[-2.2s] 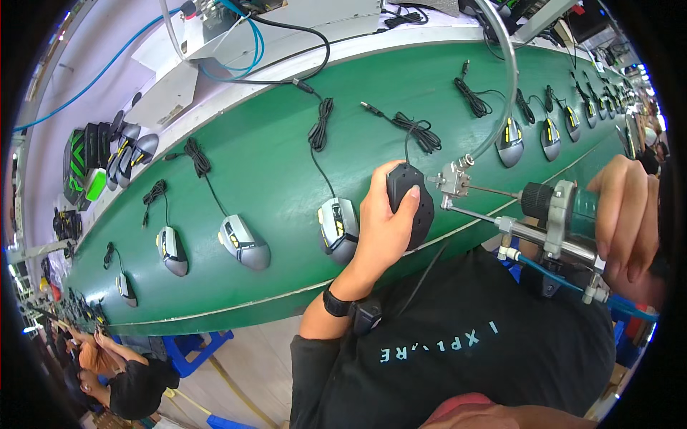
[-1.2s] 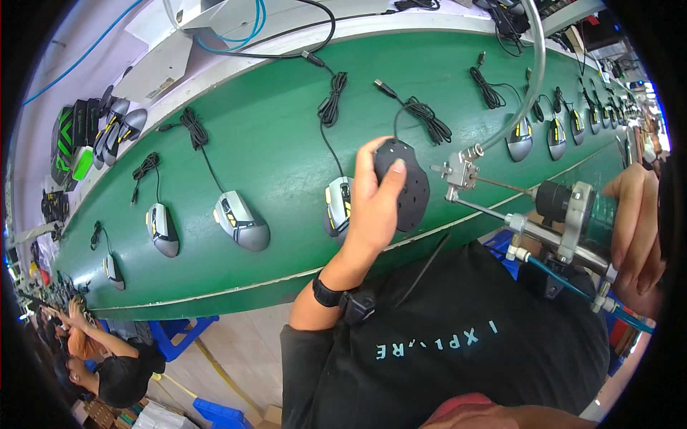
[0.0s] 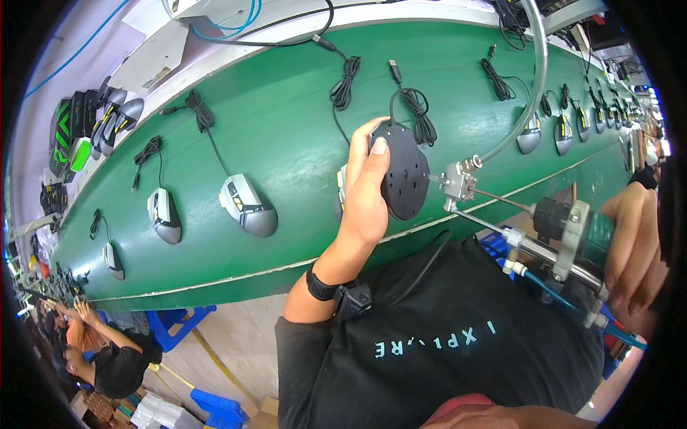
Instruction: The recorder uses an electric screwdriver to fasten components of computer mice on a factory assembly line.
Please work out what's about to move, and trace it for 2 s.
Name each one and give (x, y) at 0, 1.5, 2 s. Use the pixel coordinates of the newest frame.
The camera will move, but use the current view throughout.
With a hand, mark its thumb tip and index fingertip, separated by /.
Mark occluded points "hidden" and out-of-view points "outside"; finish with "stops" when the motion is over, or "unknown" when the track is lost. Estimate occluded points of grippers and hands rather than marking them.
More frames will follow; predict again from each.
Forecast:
green electric screwdriver with screw feeder: (576, 230) (525, 280) (487, 274)
gray and black wired mouse: (400, 171) (377, 171) (367, 175)
left hand: (381, 140)/(390, 120) (347, 138)/(366, 118) (333, 143)/(357, 119)

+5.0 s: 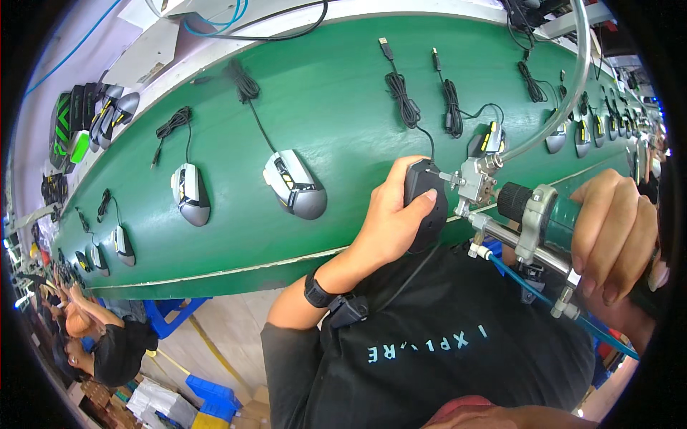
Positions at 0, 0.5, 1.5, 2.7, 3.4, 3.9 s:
green electric screwdriver with screw feeder: (542, 211) (526, 218) (499, 260) (453, 288) (438, 302) (467, 300)
gray and black wired mouse: (426, 205) (420, 210) (384, 200) (382, 207) (377, 216) (350, 209)
left hand: (432, 192)/(426, 163) (427, 199)/(423, 168) (353, 161)/(377, 148) (356, 168)/(384, 161) (350, 174)/(380, 170) (324, 169)/(350, 162)

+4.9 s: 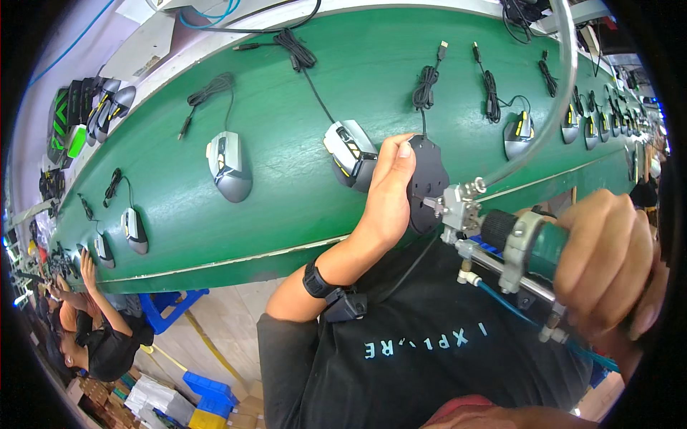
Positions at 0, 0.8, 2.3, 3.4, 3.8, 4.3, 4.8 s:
green electric screwdriver with screw feeder: (525, 240) (588, 244) (562, 252) (528, 273) (528, 271) (536, 298) (502, 315)
gray and black wired mouse: (426, 183) (438, 169) (396, 164) (406, 162) (404, 164) (427, 150) (427, 150)
gray and black wired mouse: (350, 154) (350, 154) (350, 154) (350, 154) (350, 154) (350, 154) (312, 149)
left hand: (400, 143)/(418, 138) (424, 125)/(426, 122) (369, 121)/(383, 109) (373, 114)/(391, 105) (376, 118)/(386, 110) (414, 166)/(393, 118) (334, 169)/(326, 127)

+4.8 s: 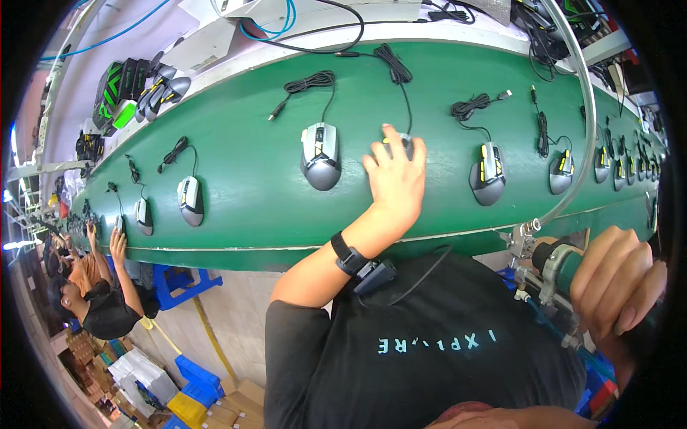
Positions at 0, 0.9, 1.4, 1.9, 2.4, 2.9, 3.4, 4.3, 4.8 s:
green electric screwdriver with screw feeder: (558, 265) (496, 184) (534, 210) (482, 187) (472, 194) (506, 236) (429, 235) (389, 242) (378, 239)
gray and black wired mouse: (398, 153) (392, 175) (382, 176) (380, 180) (369, 187) (343, 176) (334, 176) (333, 179) (324, 183)
left hand: (409, 176)/(410, 137) (408, 181)/(415, 146) (401, 180)/(405, 146) (401, 184)/(408, 149) (393, 188)/(400, 152) (357, 165)/(366, 136) (342, 157)/(358, 133) (325, 147)/(355, 136) (321, 148)/(354, 140)
right hand: (613, 334)/(619, 322) (581, 368)/(615, 247) unknown

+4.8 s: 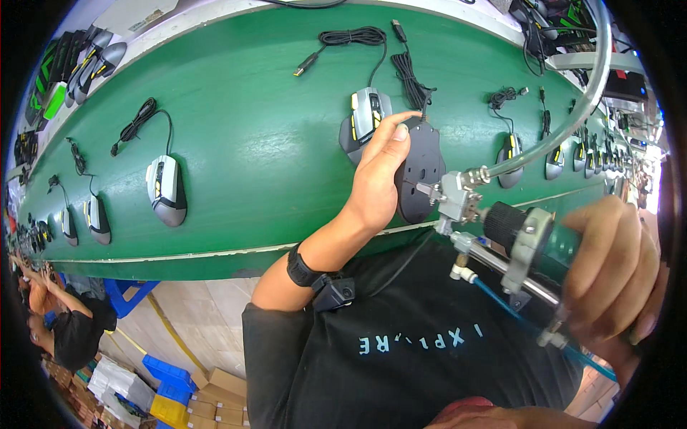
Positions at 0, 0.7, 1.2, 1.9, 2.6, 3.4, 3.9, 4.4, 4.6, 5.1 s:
green electric screwdriver with screw feeder: (534, 238) (531, 274) (523, 285) (553, 296) (566, 336) (462, 239) (444, 236) (449, 247) (453, 263) (452, 273)
gray and black wired mouse: (420, 171) (395, 161) (396, 164) (423, 135) (435, 144) stops
gray and black wired mouse: (365, 122) (365, 122) (365, 122) (365, 122) (325, 123) (313, 176) (310, 177) (298, 149) (307, 179) (298, 193)
left hand: (399, 124)/(424, 119) (357, 111)/(393, 100) (361, 116)/(398, 106) (440, 139)/(426, 110) (336, 149)/(343, 98) (323, 182)/(326, 130) (328, 187)/(327, 131) (328, 174)/(333, 159) (321, 167)/(330, 171) (308, 165)/(319, 180)
right hand: (618, 349)/(626, 330) (610, 374)/(612, 365) unknown

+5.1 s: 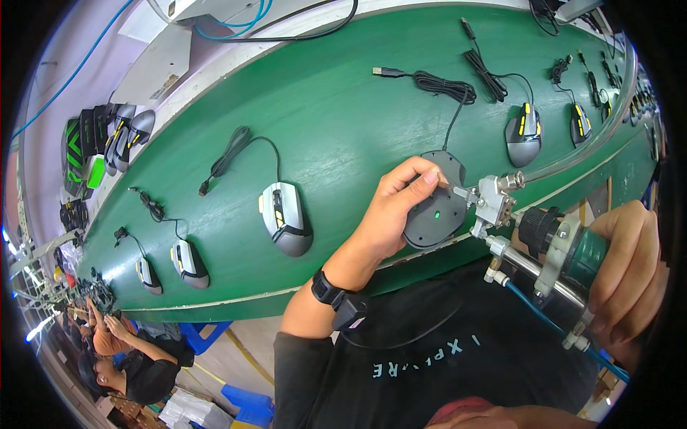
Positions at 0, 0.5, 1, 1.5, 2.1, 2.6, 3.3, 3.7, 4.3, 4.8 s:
green electric screwdriver with screw feeder: (565, 245) (564, 248) (544, 243) (558, 233) (549, 229) (527, 222) (511, 253) (549, 249) (496, 280) (506, 270)
gray and black wired mouse: (436, 199) (432, 201) (421, 204) (413, 184) (406, 193) (394, 199) (390, 211) (367, 202) (330, 203) (316, 203)
left hand: (432, 172)/(441, 184) (428, 171)/(438, 183) (415, 171)/(429, 181) (429, 186)/(386, 127) (423, 195)/(400, 143) (414, 201)/(392, 149) (408, 213)/(393, 162) (383, 194)/(366, 153) (316, 185)/(326, 146) (303, 185)/(317, 147)

